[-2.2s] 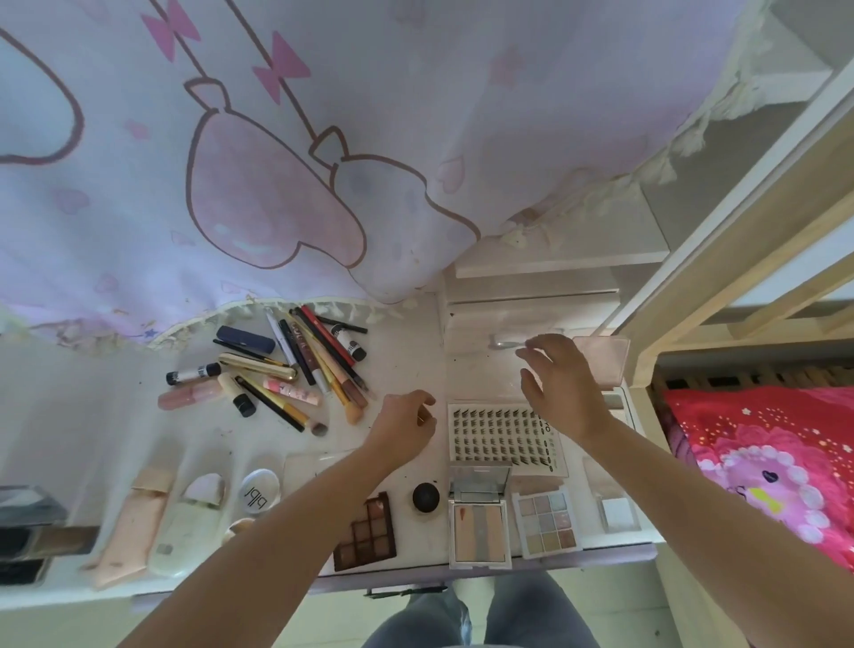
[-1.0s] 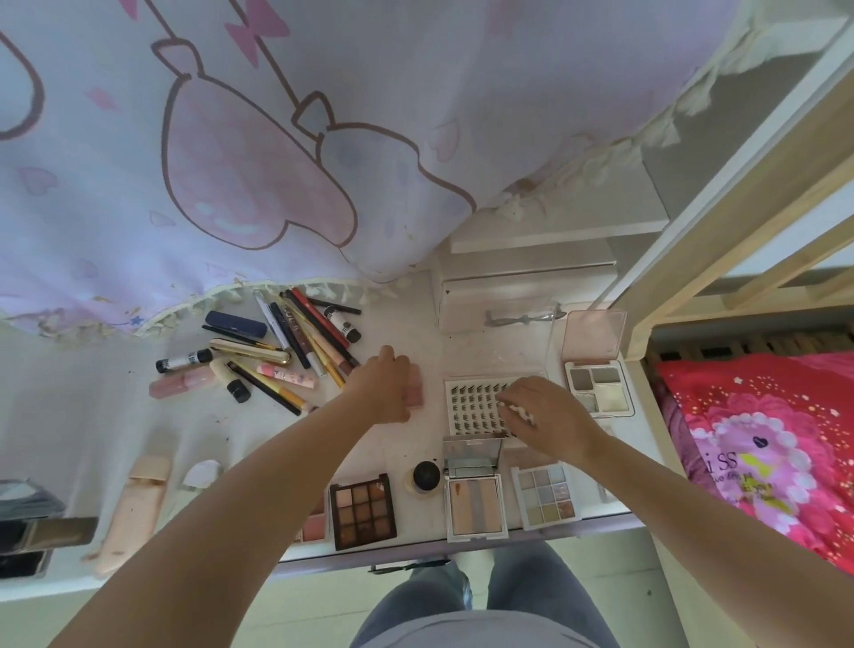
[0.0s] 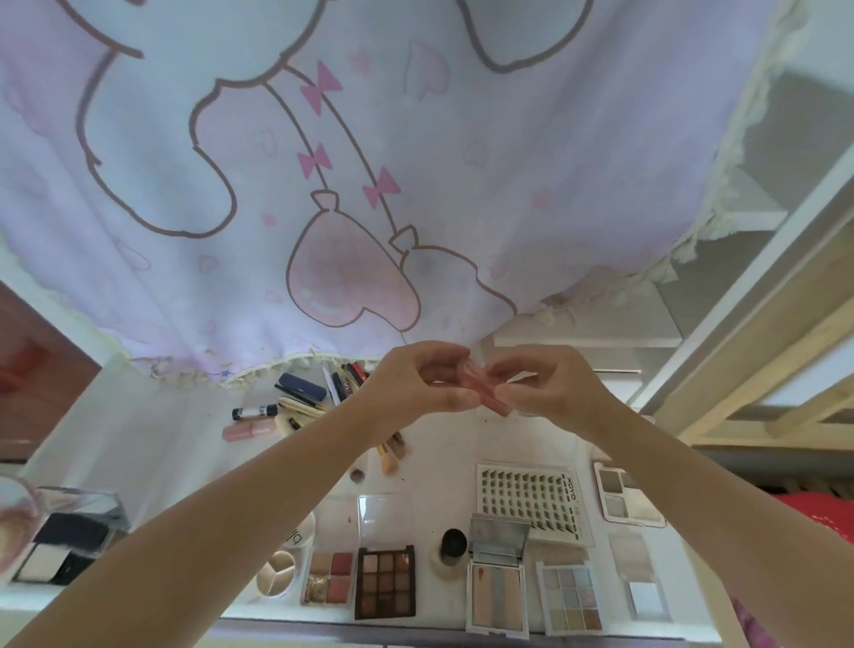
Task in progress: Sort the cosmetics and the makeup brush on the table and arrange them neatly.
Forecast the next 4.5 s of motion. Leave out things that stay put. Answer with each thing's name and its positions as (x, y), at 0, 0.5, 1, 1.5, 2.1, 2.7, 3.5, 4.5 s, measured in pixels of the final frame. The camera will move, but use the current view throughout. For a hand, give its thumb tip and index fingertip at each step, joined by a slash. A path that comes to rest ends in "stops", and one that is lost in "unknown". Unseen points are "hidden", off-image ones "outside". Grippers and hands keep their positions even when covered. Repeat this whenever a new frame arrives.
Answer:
pink blush compact with clear lid: (483, 387) (459, 430) (443, 476) (454, 490) stops
pale pink stick with black ends: (390, 400) (390, 400) (390, 400) (390, 400) (390, 400) (388, 392) (264, 253) (219, 214)
left hand: (473, 403)/(473, 352) (432, 452)/(450, 408) (432, 489)/(430, 451) (433, 479)/(429, 463) (317, 444)/(316, 430) (262, 416)/(257, 377) (242, 228)/(230, 271) (196, 187)/(181, 238)
right hand: (500, 401)/(482, 376) (485, 368)/(479, 395) (455, 419)/(456, 436) (457, 437)/(454, 445) (401, 412)/(410, 432) (393, 398)/(396, 406) (281, 214)/(262, 243) (224, 185)/(218, 218)

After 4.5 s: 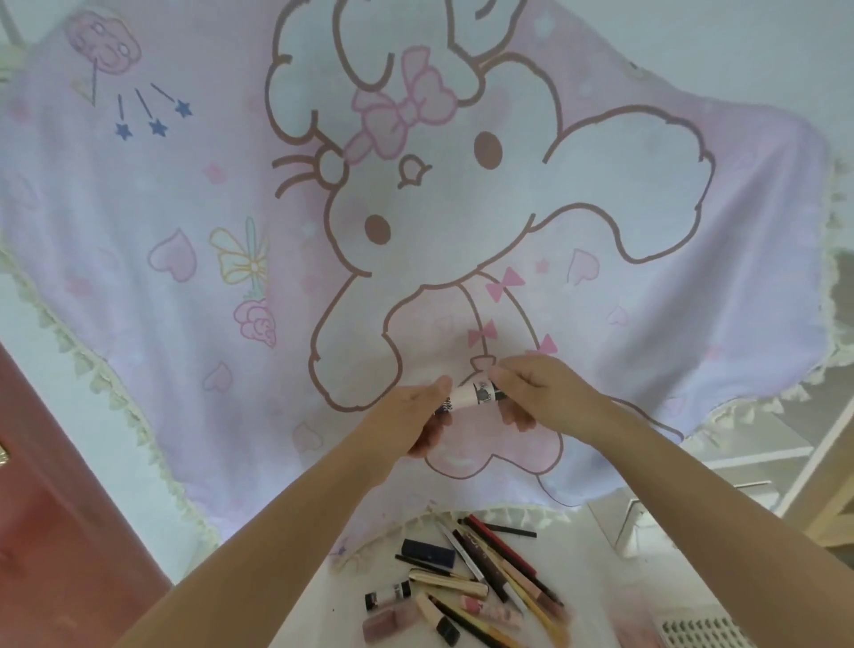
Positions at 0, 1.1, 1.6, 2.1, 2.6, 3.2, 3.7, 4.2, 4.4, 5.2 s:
pale pink stick with black ends: (470, 395) (447, 395) (505, 480) (586, 550) (585, 533) stops
red eyeliner pen: (500, 545) (500, 545) (500, 545) (500, 545) (500, 545) (500, 545) (500, 545) (499, 539) (499, 540) (438, 532)
left hand: (447, 374)/(449, 422) (425, 374)/(421, 420) (473, 458)/(479, 505) (435, 581)/(433, 575) (439, 576)/(443, 565) (427, 594)/(433, 564) (402, 611)/(410, 591) (400, 602)/(409, 581) (398, 604)/(410, 579) (421, 528)/(413, 538)
right hand: (482, 372)/(481, 400) (461, 406)/(447, 384) (498, 485)/(499, 479) (590, 544)/(588, 538) (594, 531)/(589, 519) (519, 554)/(522, 560) (520, 578)/(517, 564) (526, 556)/(522, 557) (522, 560)/(519, 565) (457, 518)/(457, 532)

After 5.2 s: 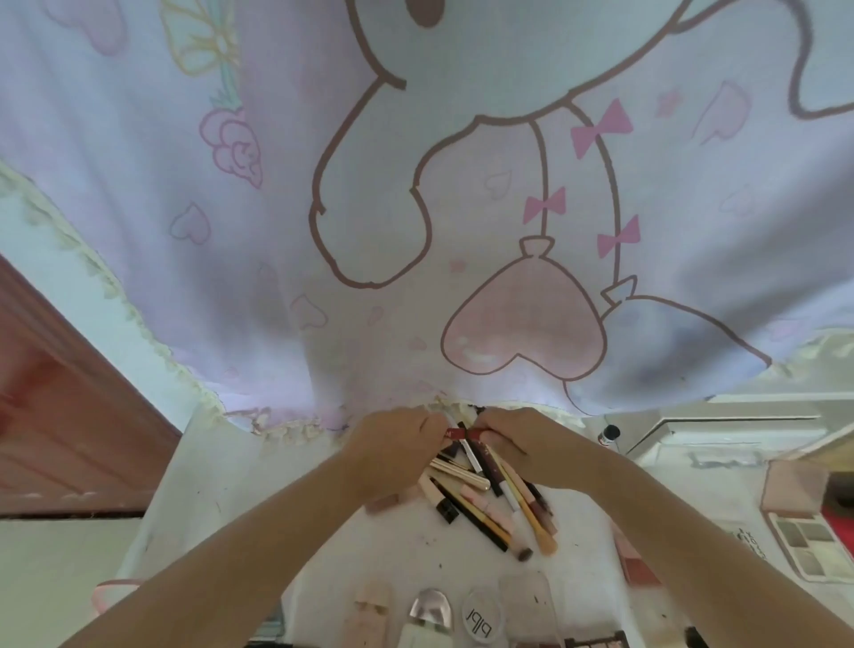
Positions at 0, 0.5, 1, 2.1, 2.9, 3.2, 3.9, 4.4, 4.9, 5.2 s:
red eyeliner pen: (458, 433) (410, 429) (428, 454) (300, 464) (306, 486) stops
beige concealer tube with black cap: (439, 501) (439, 501) (439, 501) (431, 489) (428, 454) (453, 467) (517, 417) (513, 425) (505, 447) (509, 452)
left hand: (437, 425)/(426, 433) (399, 407)/(375, 450) (429, 448)/(421, 442) (297, 473)/(292, 480) (425, 453)/(420, 414) (461, 477)/(446, 488) (517, 420)/(499, 414) (514, 432)/(493, 416) (502, 446)/(485, 428) (506, 454)/(488, 435)
right hand: (481, 421)/(477, 434) (481, 406)/(459, 399) (462, 431)/(438, 430) (425, 493)/(428, 498) (430, 424)/(429, 443) (455, 430)/(447, 442) (529, 416)/(534, 420) (527, 439)/(523, 388) (532, 443)/(522, 449) (527, 438)/(521, 459)

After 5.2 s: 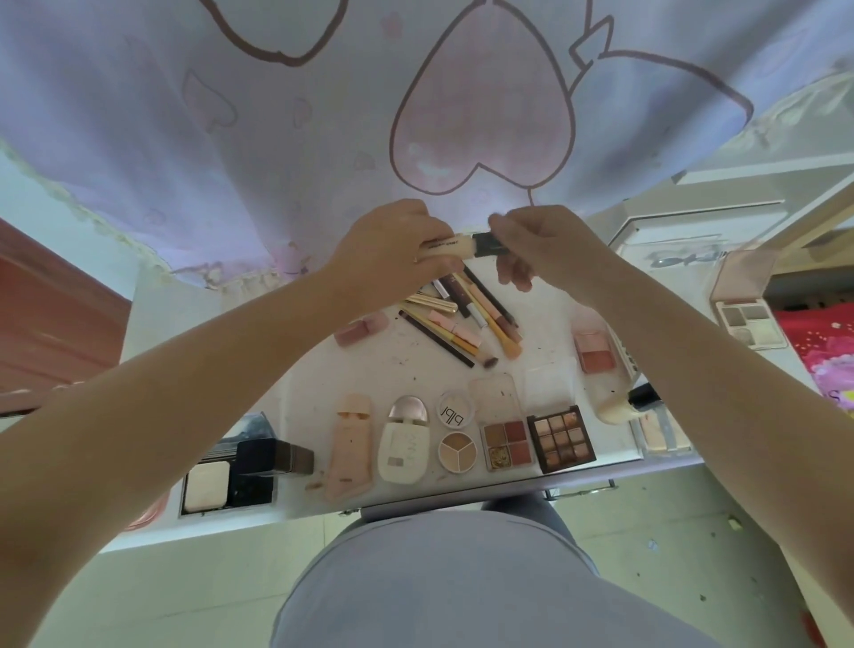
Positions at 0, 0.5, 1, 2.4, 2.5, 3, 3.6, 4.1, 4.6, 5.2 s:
beige concealer tube with black cap: (466, 246) (472, 250) (473, 266) (571, 279) (568, 279) (573, 270) stops
light pink patterned lip gloss tube: (456, 329) (456, 329) (456, 329) (456, 329) (456, 329) (456, 329) (449, 324) (454, 301) (449, 258) (406, 249)
left hand: (461, 245)/(444, 235) (467, 252)/(457, 240) (479, 271)/(467, 261) (407, 316)/(407, 307) (404, 311)/(407, 303) (386, 302)/(390, 302) (367, 316)/(376, 312) (437, 303)/(432, 300) (435, 266)/(414, 274) (405, 254)/(387, 268)
right hand: (483, 224)/(477, 249) (491, 269)/(489, 212) (490, 261)/(478, 253) (591, 276)/(583, 274) (587, 275)/(581, 271) (577, 278)/(593, 265) (461, 326)/(465, 327) (449, 292)/(447, 297) (463, 241)/(460, 260) (500, 207)/(494, 230)

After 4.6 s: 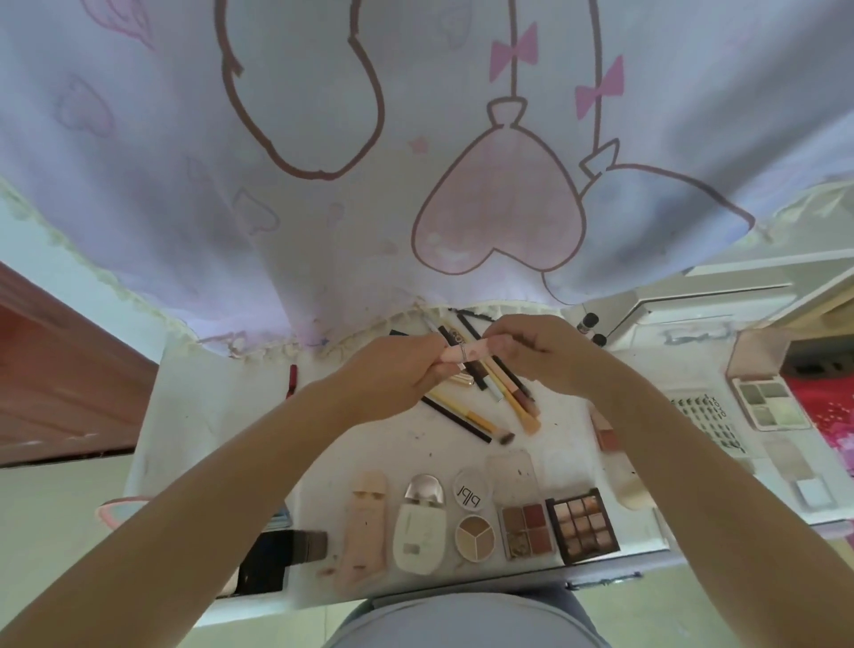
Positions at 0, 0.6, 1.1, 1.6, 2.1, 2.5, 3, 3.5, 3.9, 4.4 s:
beige concealer tube with black cap: (596, 342) (596, 342) (596, 342) (596, 342) (596, 342) (596, 342) (596, 342) (596, 342) (596, 342) (582, 354)
light pink patterned lip gloss tube: (470, 351) (428, 342) (458, 353) (465, 383) (545, 337) (550, 340) (547, 339) (565, 347) stops
dusty rose lip tint with frosted cap: (378, 379) (378, 379) (378, 379) (378, 379) (378, 379) (378, 379) (378, 379) (375, 387) (390, 389) (409, 417)
left hand: (456, 358)/(436, 365) (427, 345)/(410, 359) (445, 363)/(426, 371) (462, 387)/(462, 375) (420, 411)/(421, 380) (378, 412)/(378, 389) (369, 407)/(370, 393) (368, 405)/(365, 390) (384, 408)/(379, 403) (396, 424)/(396, 419)
right hand: (484, 337)/(482, 357) (519, 305)/(514, 329) (477, 338)/(475, 355) (476, 389)/(473, 386) (558, 328)/(558, 331) (559, 332)/(557, 332) (567, 328)/(559, 329) (502, 427)/(498, 413) (448, 398)/(446, 380) (593, 344)/(587, 346)

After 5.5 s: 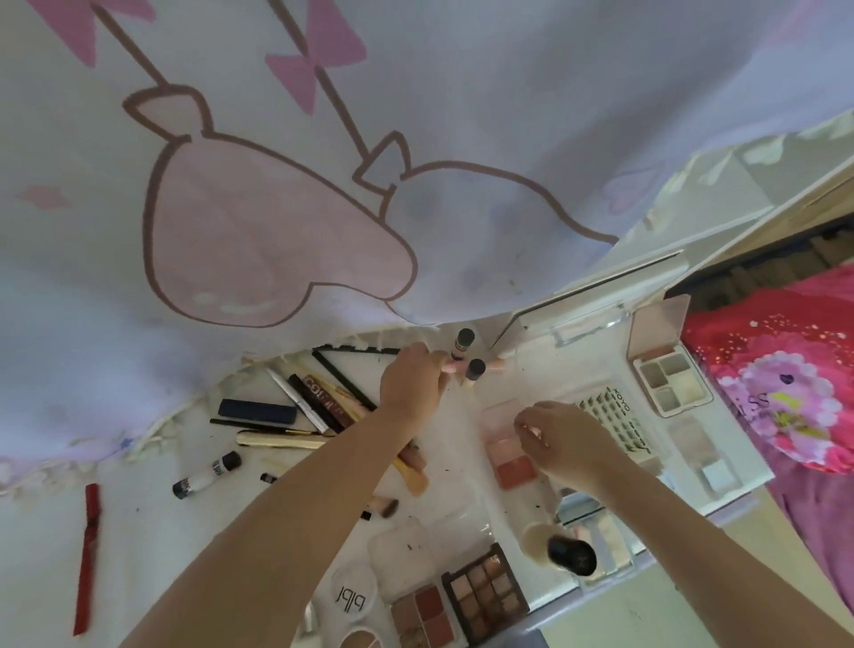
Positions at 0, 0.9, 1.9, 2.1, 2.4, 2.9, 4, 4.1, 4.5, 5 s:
light pink patterned lip gloss tube: (470, 366) (405, 371) (421, 357) (416, 350) (408, 363) (410, 377) (410, 377) (410, 377) hidden hidden
left hand: (447, 362)/(443, 350) (373, 391)/(370, 378) (392, 374)/(393, 361) (359, 378)/(363, 364) (307, 414)/(310, 397) (230, 541)/(237, 515) unknown
right hand: (518, 416)/(510, 418) (449, 396)/(449, 370) (440, 343)/(444, 348) (425, 346)/(422, 331) (422, 368)/(421, 337) (283, 533)/(285, 492) unknown

